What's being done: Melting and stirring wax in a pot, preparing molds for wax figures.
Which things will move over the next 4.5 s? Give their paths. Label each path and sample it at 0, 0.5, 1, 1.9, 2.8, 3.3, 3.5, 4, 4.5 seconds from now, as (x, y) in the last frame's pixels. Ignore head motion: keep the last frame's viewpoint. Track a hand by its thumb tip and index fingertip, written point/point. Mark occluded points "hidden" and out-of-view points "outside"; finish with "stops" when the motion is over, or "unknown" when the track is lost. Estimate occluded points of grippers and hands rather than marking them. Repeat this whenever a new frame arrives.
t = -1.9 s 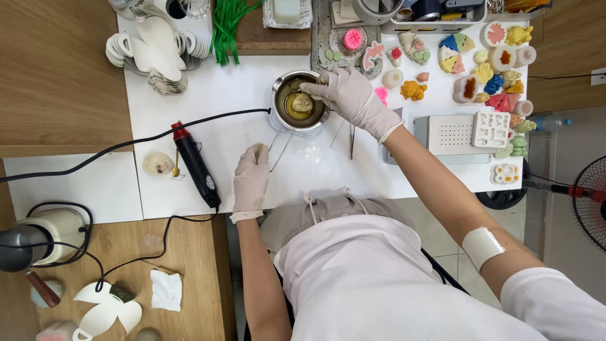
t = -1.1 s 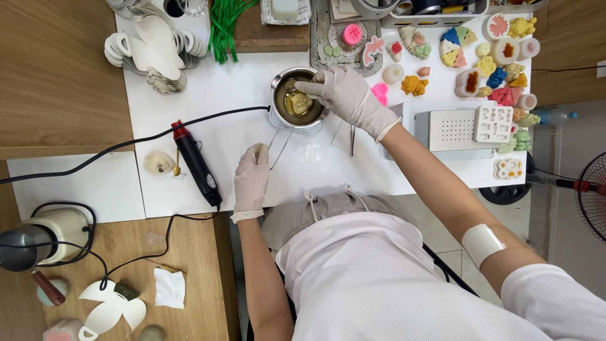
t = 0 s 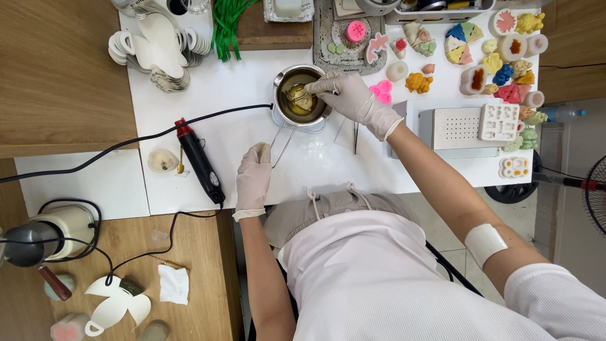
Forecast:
small metal spoon: (307, 92) (306, 93) (308, 84) (317, 99) (304, 80) (303, 85) (306, 88) (316, 77) (307, 75)
left hand: (266, 148)/(262, 145) (267, 148)/(262, 145) (267, 148)/(262, 145) (266, 152)/(260, 149) (278, 193)/(272, 192) (283, 182)/(274, 179) (281, 158)/(273, 153) (276, 136)/(264, 125) (276, 127)/(268, 117)
right hand: (319, 96)/(308, 88) (316, 94)/(306, 87) (322, 84)/(309, 77) (322, 101)/(318, 91) (309, 81)/(303, 75) (312, 94)/(294, 84) (314, 94)/(299, 87) (326, 81)/(316, 69) (320, 85)/(306, 70)

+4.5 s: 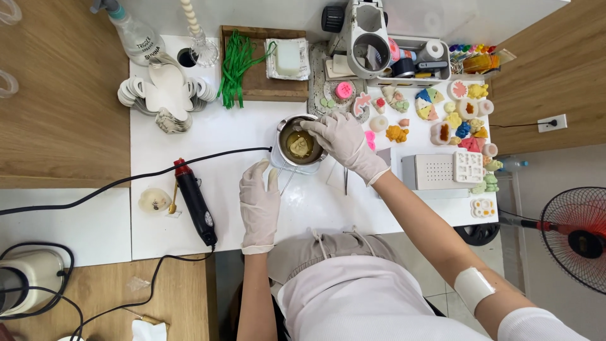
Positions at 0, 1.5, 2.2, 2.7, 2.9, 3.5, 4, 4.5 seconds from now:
left hand: (274, 173)/(265, 163) (278, 184)/(271, 175) (275, 185)/(270, 178) stops
right hand: (315, 136)/(303, 123) (319, 137)/(305, 123) (320, 134)/(302, 122) (319, 133)/(299, 124) (320, 133)/(301, 122) (324, 132)/(306, 122) (321, 134)/(304, 122) (328, 136)/(310, 122)

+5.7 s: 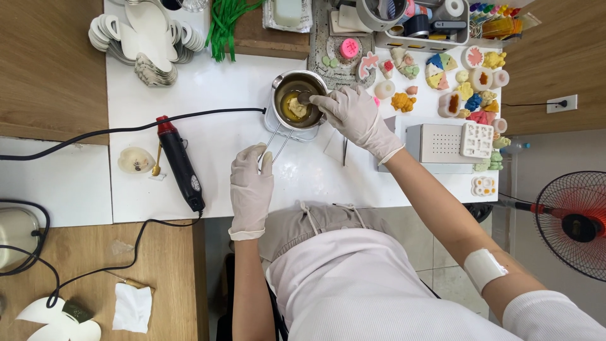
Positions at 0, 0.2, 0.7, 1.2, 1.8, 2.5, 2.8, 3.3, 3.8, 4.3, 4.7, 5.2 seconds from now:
small metal spoon: (311, 99) (310, 99) (310, 98) (308, 92) (313, 89) (322, 84) (319, 84) (318, 104) stops
left hand: (269, 156)/(264, 150) (268, 157)/(264, 151) (266, 157)/(261, 150) (266, 159)/(261, 151) (268, 158)/(263, 150) (267, 158)/(262, 150) (266, 159)/(260, 150) (270, 159)/(253, 141) (284, 143)/(266, 121) (284, 144)/(267, 122) (284, 150)/(267, 129) (281, 159)/(265, 141)
right hand: (327, 114)/(314, 97) (327, 113)/(313, 96) (327, 110)/(312, 94) (326, 108)/(310, 89) (327, 84)/(319, 82) (337, 85)/(332, 79) (332, 97)/(323, 79) (327, 112)/(322, 98) (327, 114)/(320, 98) (324, 120)/(320, 105) (328, 123)/(322, 109) (330, 122)/(324, 105)

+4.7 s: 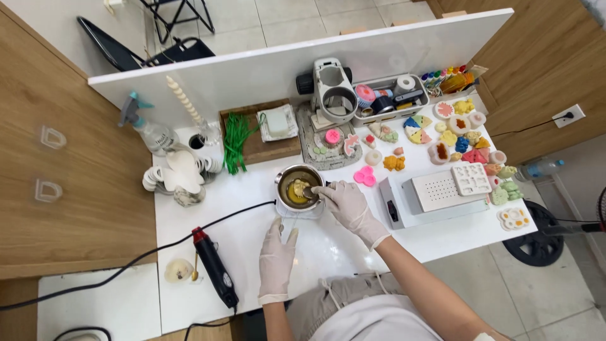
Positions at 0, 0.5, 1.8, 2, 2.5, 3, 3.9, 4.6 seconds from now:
small metal spoon: (313, 191) (313, 188) (314, 172) (309, 168) (312, 185) (319, 187) (317, 179) (313, 185)
left hand: (295, 232)/(278, 219) (294, 241)/(278, 230) (291, 242)/(274, 231) (291, 242)/(274, 231) (290, 242)/(273, 231) (288, 241)/(272, 230) (288, 243)/(272, 233) (288, 246)/(271, 237)
right hand: (325, 199)/(316, 190) (326, 198)/(316, 187) (325, 168)/(322, 164) (320, 171)/(314, 165) (322, 188)/(316, 181) (327, 191)/(323, 186) (333, 174)/(327, 172) (324, 192)/(317, 184)

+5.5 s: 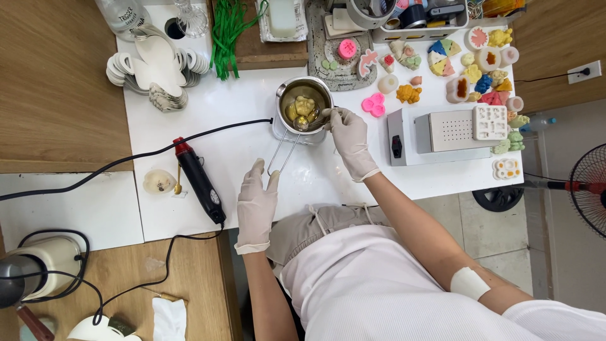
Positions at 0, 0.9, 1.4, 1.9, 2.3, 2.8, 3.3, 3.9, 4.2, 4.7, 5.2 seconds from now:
small metal spoon: (315, 118) (325, 95) (322, 117) (317, 114) (320, 112) (319, 90) (319, 90) (318, 112) (315, 114) (317, 104) (320, 94)
right hand: (333, 112)/(324, 114) (337, 104)/(331, 93) (328, 119)/(326, 112) (332, 105)/(325, 109) (337, 102)/(327, 107) (330, 90)/(328, 85) (326, 99)/(322, 88) (322, 116)/(321, 109) (329, 105)/(323, 108) (336, 97)/(327, 99) (329, 105)/(325, 94)

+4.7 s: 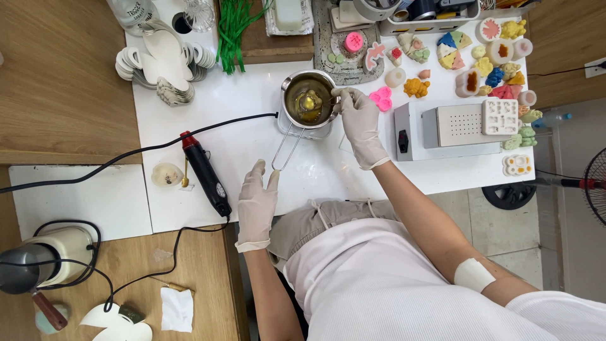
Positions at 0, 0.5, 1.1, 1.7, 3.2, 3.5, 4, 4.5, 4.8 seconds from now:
small metal spoon: (324, 99) (326, 88) (318, 111) (315, 116) (321, 110) (317, 113) (328, 99) (331, 96) (326, 110)
right hand: (343, 92)/(333, 93) (335, 99)/(331, 88) (324, 123)/(317, 112) (332, 106)/(323, 109) (325, 119)/(324, 110) (329, 109)/(322, 110) (349, 95)/(341, 93) (339, 107)/(335, 95) (334, 116)/(330, 107)

